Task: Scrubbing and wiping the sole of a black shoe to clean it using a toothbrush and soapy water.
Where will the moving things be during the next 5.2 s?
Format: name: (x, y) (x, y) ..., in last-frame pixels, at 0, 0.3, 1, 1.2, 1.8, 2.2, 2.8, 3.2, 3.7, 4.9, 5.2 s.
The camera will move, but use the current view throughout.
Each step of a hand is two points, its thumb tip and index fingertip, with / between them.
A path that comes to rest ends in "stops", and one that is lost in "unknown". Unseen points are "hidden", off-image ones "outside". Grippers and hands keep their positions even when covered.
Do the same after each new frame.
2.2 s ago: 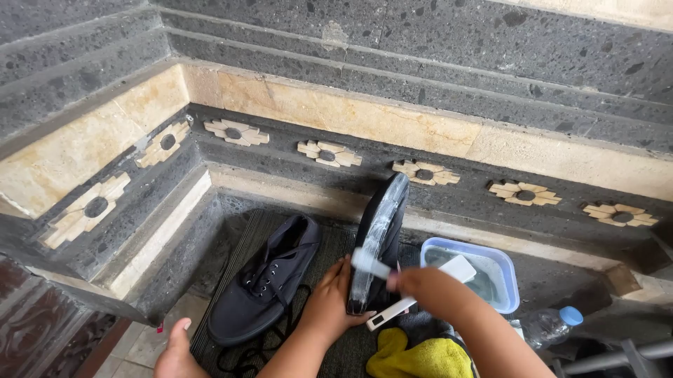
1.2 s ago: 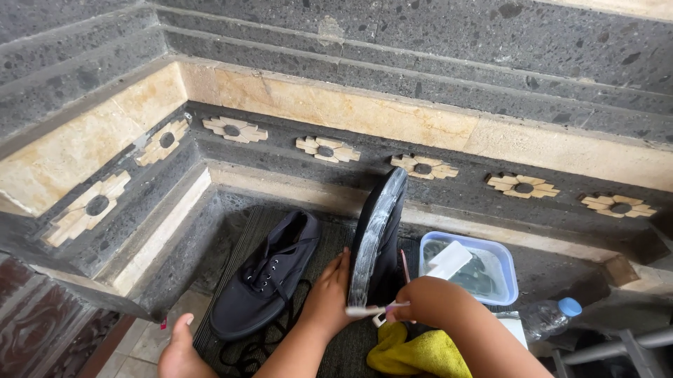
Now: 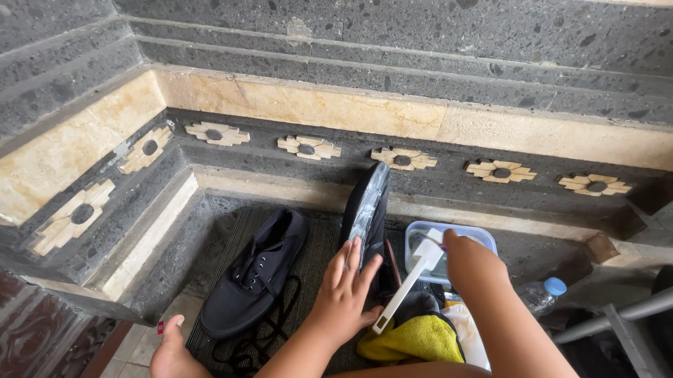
black canvas shoe: (365, 226) (365, 227) (365, 226) (365, 226) (365, 226) (366, 227) (357, 228) (367, 233) (385, 247) (382, 243) (380, 242)
purple toothbrush: (440, 243) (492, 262) (485, 242) (473, 250) stops
yellow and grey cloth: (414, 334) (414, 334) (413, 330) (411, 330) (406, 329) (420, 285) (425, 284) (426, 276) (426, 288) (415, 299) (414, 303)
left hand: (363, 295)/(378, 257) (390, 307)/(390, 301) (358, 292)/(376, 284) (359, 291)/(368, 280) (360, 275)/(328, 246) (386, 285)/(338, 241) (373, 255)/(344, 227) (370, 281)/(345, 228) (378, 294)/(361, 238) (379, 286)/(360, 236) (378, 284)/(357, 236)
right hand: (468, 260)/(450, 250) (449, 262)/(437, 241) (449, 259)/(431, 243) (428, 240)/(425, 230) (372, 279)/(375, 278) (440, 217)/(443, 233) (430, 229)/(433, 205) (423, 233)/(422, 196) (436, 245)/(423, 207) (419, 249)/(408, 205) (413, 255)/(404, 207)

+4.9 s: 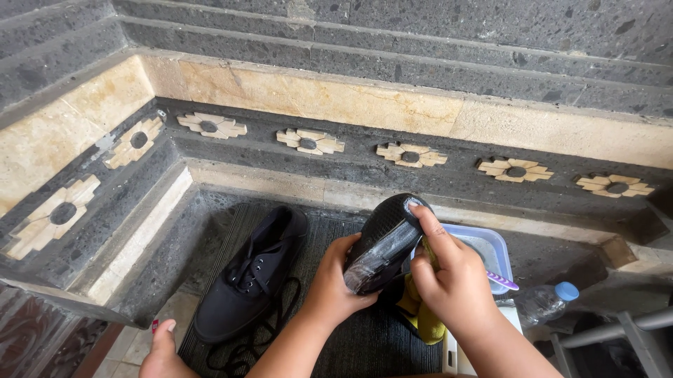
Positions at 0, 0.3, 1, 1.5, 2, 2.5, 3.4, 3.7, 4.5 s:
black canvas shoe: (385, 246) (382, 245) (378, 244) (383, 240) (390, 242) (390, 241) (391, 236) (389, 224) (388, 231)
yellow and grey cloth: (420, 308) (418, 312) (416, 316) (422, 307) (426, 295) (425, 290) (421, 299) (417, 342) (416, 338)
left hand: (380, 291)/(361, 238) (380, 289)/(358, 237) (377, 289)/(357, 239) (378, 292)/(347, 233) (379, 292)/(348, 234) (379, 292)/(351, 238) (379, 286)/(357, 235) (375, 282)/(352, 232) (364, 310)/(346, 239)
right hand: (425, 256)/(415, 208) (418, 261)/(410, 210) (408, 267)/(396, 215) (423, 251)/(407, 202) (444, 240)/(450, 183) (433, 245)/(439, 190) (430, 237)/(417, 189) (381, 282)/(350, 258) (379, 287)/(349, 262)

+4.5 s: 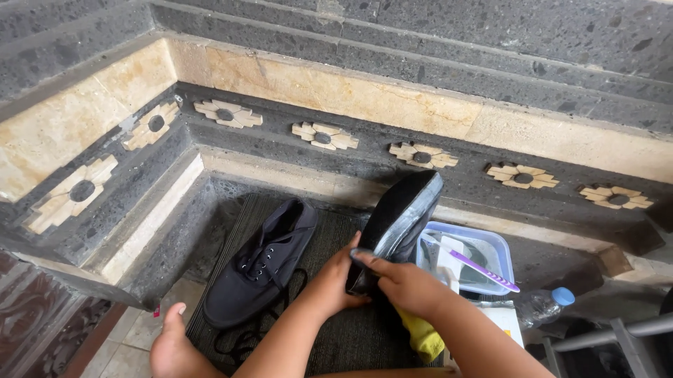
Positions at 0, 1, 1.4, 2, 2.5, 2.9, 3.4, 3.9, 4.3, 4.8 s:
black canvas shoe: (397, 228) (391, 220) (388, 215) (388, 215) (384, 212) (379, 204) (389, 203) (387, 212) (389, 206) (385, 206)
yellow and grey cloth: (421, 332) (418, 331) (409, 334) (411, 327) (402, 337) (394, 319) (398, 326) (395, 342) (388, 328) (392, 325)
left hand: (370, 304)/(356, 233) (365, 288)/(347, 242) (364, 284)/(350, 246) (367, 281)/(354, 250) (362, 271)/(351, 258) (340, 252)/(352, 230) (329, 248)/(349, 217) (332, 254)/(352, 235) (332, 250)/(357, 238) (327, 248)/(367, 241)
right hand: (387, 281)/(358, 255) (377, 272)/(355, 243) (376, 279)/(343, 244) (383, 271)/(360, 232) (370, 287)/(339, 249) (385, 266)/(364, 217) (388, 264)/(369, 215) (365, 287)/(331, 256) (386, 276)/(356, 230) (394, 272)/(364, 235)

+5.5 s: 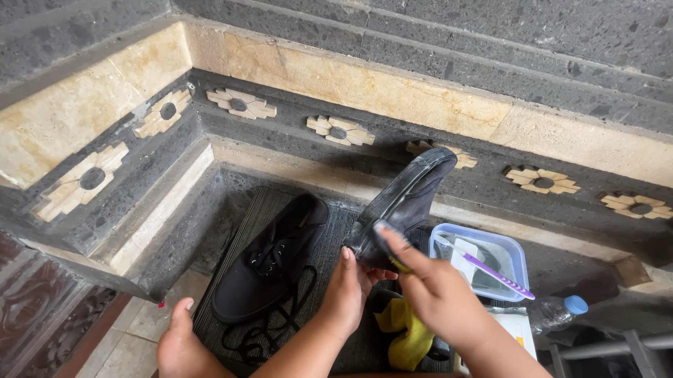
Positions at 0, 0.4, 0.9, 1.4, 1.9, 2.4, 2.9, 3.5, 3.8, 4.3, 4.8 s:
black canvas shoe: (402, 204) (407, 206) (411, 213) (404, 211) (403, 215) (399, 229) (401, 233) (405, 227) (407, 210) (381, 221) (399, 240)
yellow and grey cloth: (406, 329) (407, 329) (418, 345) (419, 343) (427, 332) (439, 320) (438, 312) (434, 304) (432, 308) (419, 319) (423, 301)
left hand: (345, 250)/(386, 251) (355, 258)/(382, 241) (362, 263)/(369, 224) (341, 253)/(394, 253) (344, 248)/(375, 239) (356, 243)/(373, 234) (363, 245)/(369, 238) (392, 278)/(384, 249) (388, 281)/(374, 227) (368, 274)/(356, 218) (387, 284)/(393, 228)
right hand: (408, 276)/(380, 231) (408, 282)/(376, 238) (406, 292)/(361, 258) (393, 279)/(361, 251) (408, 262)/(377, 229) (434, 244)/(411, 206) (436, 239)/(413, 200) (434, 234)/(419, 192) (431, 242)/(406, 207) (408, 261)/(370, 239) (443, 253)/(422, 212)

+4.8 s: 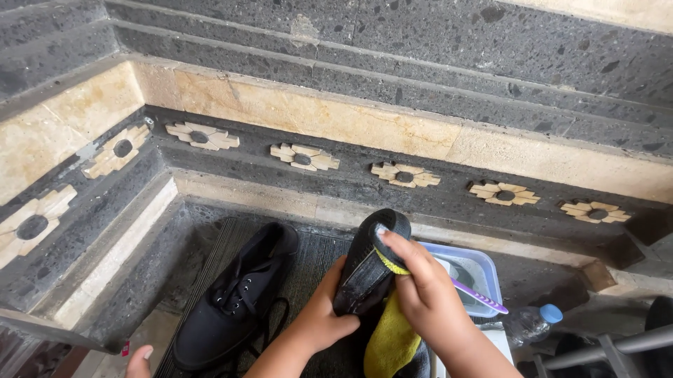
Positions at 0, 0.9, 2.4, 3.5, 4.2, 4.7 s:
black canvas shoe: (367, 267) (375, 277) (384, 287) (369, 276) (369, 270) (347, 271)
yellow and grey cloth: (391, 331) (403, 330) (416, 320) (406, 318) (411, 322) (393, 334)
left hand: (357, 313)/(361, 254) (355, 320)/(362, 262) (360, 323)/(376, 272) (346, 308)/(361, 284) (346, 276)/(345, 265) (325, 270)/(335, 272)
right hand: (410, 278)/(385, 238) (407, 252)/(391, 224) (468, 271)/(433, 248) (426, 260)/(418, 221) (434, 260)/(422, 222) (396, 275)/(383, 233)

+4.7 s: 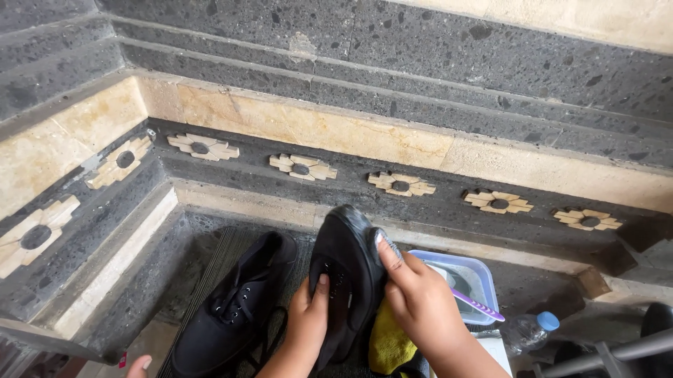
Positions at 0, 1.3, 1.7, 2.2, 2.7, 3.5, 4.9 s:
black canvas shoe: (346, 278) (353, 317) (353, 314) (336, 286) (344, 296) (343, 287) (330, 299)
yellow and grey cloth: (391, 339) (401, 332) (398, 329) (379, 358) (385, 335) (362, 360) (377, 342)
left hand: (324, 277)/(334, 279) (349, 298)/(354, 329) (349, 293)/(353, 325) (336, 285)/(342, 308) (336, 277)/(345, 308) (343, 279)/(352, 301) (334, 264)/(358, 305)
right hand: (394, 281)/(381, 239) (413, 269)/(378, 243) (409, 267)/(377, 239) (357, 316)/(316, 306) (375, 274)/(364, 248) (348, 325)/(320, 293) (367, 295)/(341, 269)

